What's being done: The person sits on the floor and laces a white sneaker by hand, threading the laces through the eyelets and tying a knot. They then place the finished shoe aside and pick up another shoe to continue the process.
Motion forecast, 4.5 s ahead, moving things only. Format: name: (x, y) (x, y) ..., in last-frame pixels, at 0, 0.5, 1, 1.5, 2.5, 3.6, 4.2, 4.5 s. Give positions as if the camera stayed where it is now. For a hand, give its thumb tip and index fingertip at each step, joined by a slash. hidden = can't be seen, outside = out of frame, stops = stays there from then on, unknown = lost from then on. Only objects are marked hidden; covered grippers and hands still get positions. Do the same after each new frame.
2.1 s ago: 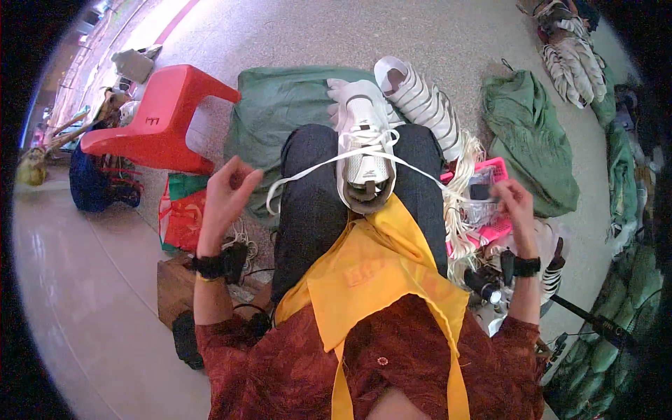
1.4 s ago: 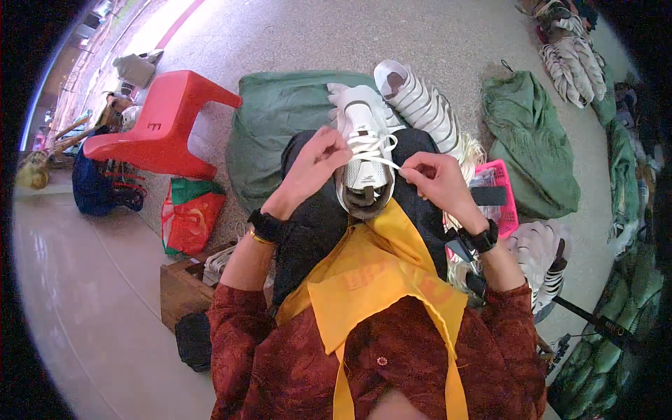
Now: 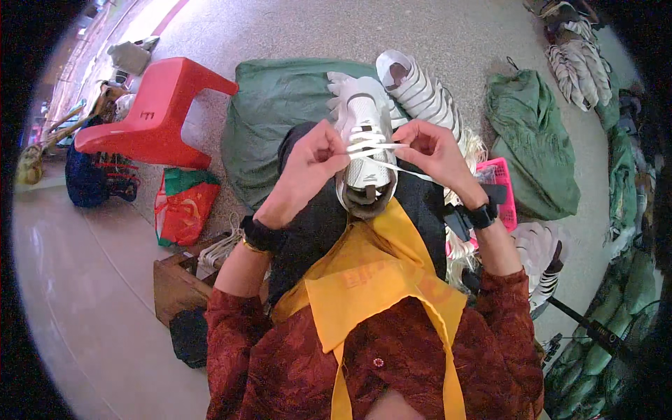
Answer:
white sneaker upper: (364, 147) (366, 148) (365, 149) (366, 148) (366, 147) (365, 147) (373, 118) (374, 150)
white shoelace: (370, 149) (364, 153) (365, 154) (367, 153) (365, 146) (366, 140) (421, 184) (391, 153)
left hand: (351, 159)/(340, 153) (289, 176)/(276, 169) (331, 168)/(323, 165) (350, 157)/(341, 150) (327, 120)/(319, 119) (332, 71)/(322, 69) (415, 177)/(414, 171) (361, 135)/(353, 130)
right hand: (396, 152)/(396, 144) (397, 156)/(395, 145) (394, 169)/(397, 166) (401, 173)/(404, 173) (399, 185)/(401, 185) (399, 197)/(397, 196) (429, 188)/(424, 188) (472, 201)/(469, 199)

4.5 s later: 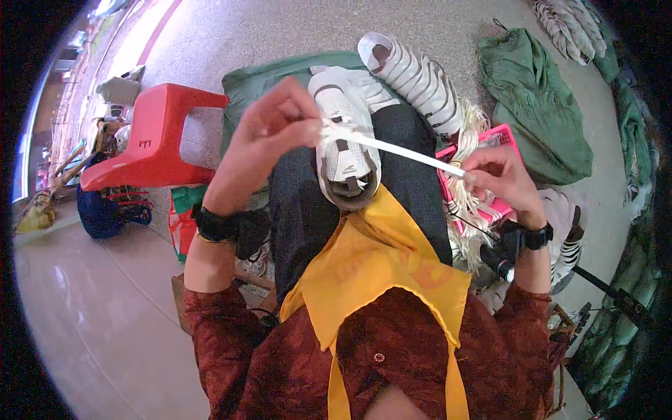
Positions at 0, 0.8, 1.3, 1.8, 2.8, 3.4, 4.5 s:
white shoelace: (362, 140) (331, 146) (325, 139) (331, 134) (339, 127) stops
left hand: (321, 128)/(312, 125) (265, 143)/(256, 144) (344, 177)/(343, 173) (330, 164)/(326, 165) (333, 149)/(328, 148) (339, 146)/(338, 145) (340, 139)/(335, 140)
right hand: (466, 176)/(462, 175) (392, 178)/(397, 176) (358, 179)/(364, 171) (371, 181)/(361, 171) (373, 182)/(367, 175) (369, 179)/(366, 173) (369, 141)/(365, 135)

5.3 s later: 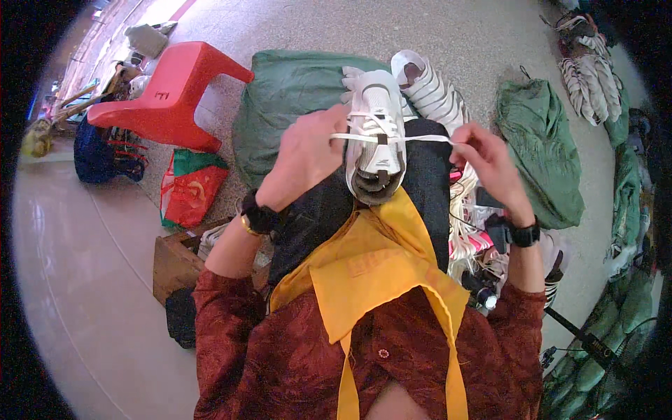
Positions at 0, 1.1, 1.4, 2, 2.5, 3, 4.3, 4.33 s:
left hand: (338, 130)/(335, 125) (351, 120)/(343, 121) (358, 134)/(348, 133) (348, 132)/(351, 121) (347, 112)/(343, 113) (354, 125)/(360, 123) (368, 136)/(360, 135) (368, 135)/(360, 135)
right hand: (457, 144)/(456, 144) (521, 146)/(513, 137) (524, 147)/(515, 139) (577, 160)/(568, 145) (554, 154)/(550, 141) (547, 168)/(541, 156) (561, 165)/(560, 156) (562, 167)/(561, 158)

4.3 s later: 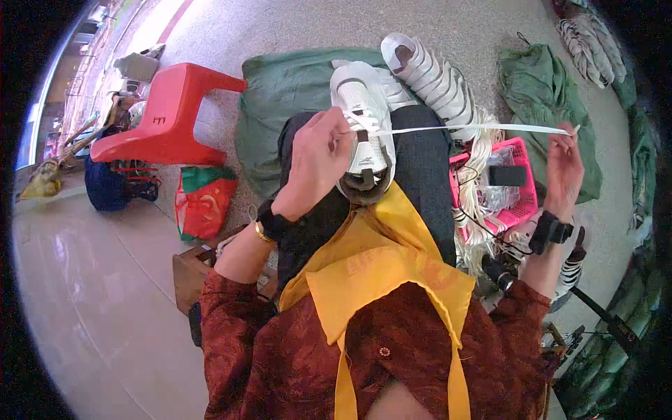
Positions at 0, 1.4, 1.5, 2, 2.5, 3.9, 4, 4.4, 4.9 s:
white shoelace: (370, 128) (364, 128) (364, 128) (342, 133) (358, 142) (365, 129) (365, 128) stops
left hand: (351, 133)/(342, 134) (338, 142)/(337, 134) (334, 135)/(338, 125) (311, 128)/(314, 126) (328, 145)/(324, 146) (358, 160)/(349, 152) (359, 168)/(350, 159) (372, 180)/(364, 170) (370, 179)/(367, 172)
right hand: (573, 139)/(572, 129) (412, 157)/(406, 152) (404, 165)/(399, 159) (361, 137)/(351, 137) (394, 154)/(400, 159) (388, 146)/(394, 139) (390, 149)/(395, 144) (390, 141)/(393, 137) (383, 137)/(387, 135)

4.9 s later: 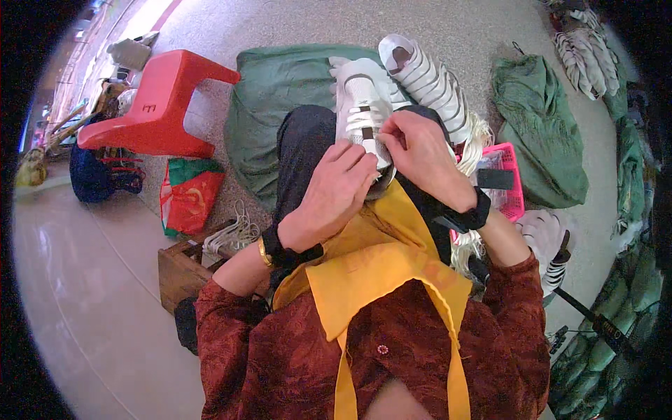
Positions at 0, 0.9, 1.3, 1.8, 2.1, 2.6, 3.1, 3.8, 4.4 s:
white shoelace: (365, 121) (365, 121) (365, 121) (365, 120) (360, 130) (353, 132) (365, 128) stops
left hand: (372, 176)/(370, 169) (354, 138)/(350, 131) (350, 133)/(347, 130) (345, 133)/(343, 130) (302, 141)/(297, 142) (190, 210)/(187, 212) (319, 152)/(318, 138) (318, 149)/(313, 147) (253, 177)/(247, 177)
right hand: (386, 135)/(390, 133) (376, 131)/(377, 137) (379, 134)/(379, 134) (381, 133)/(383, 126) (397, 134)/(402, 129) (397, 137)/(397, 129) (416, 139)/(414, 133) (432, 141)/(430, 134) (504, 155)/(504, 148)

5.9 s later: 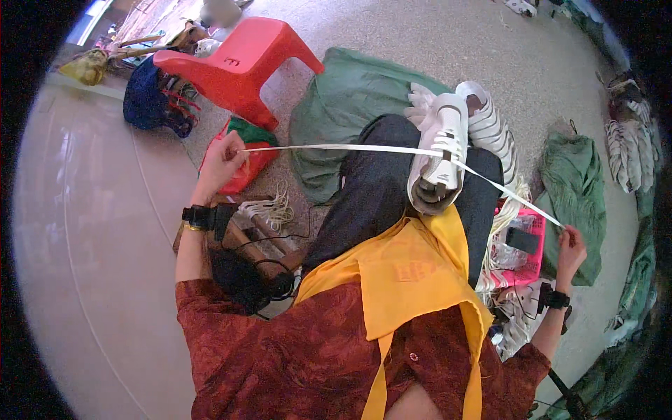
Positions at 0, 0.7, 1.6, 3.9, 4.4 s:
left hand: (244, 155)/(239, 149) (234, 153)/(232, 149) (262, 59)/(257, 57) (417, 153)/(408, 150) (420, 154)/(415, 150)
right hand: (566, 230)/(567, 226) (567, 231)/(567, 227) (582, 177)/(575, 176) (464, 167)/(469, 166) (463, 176)/(468, 167)

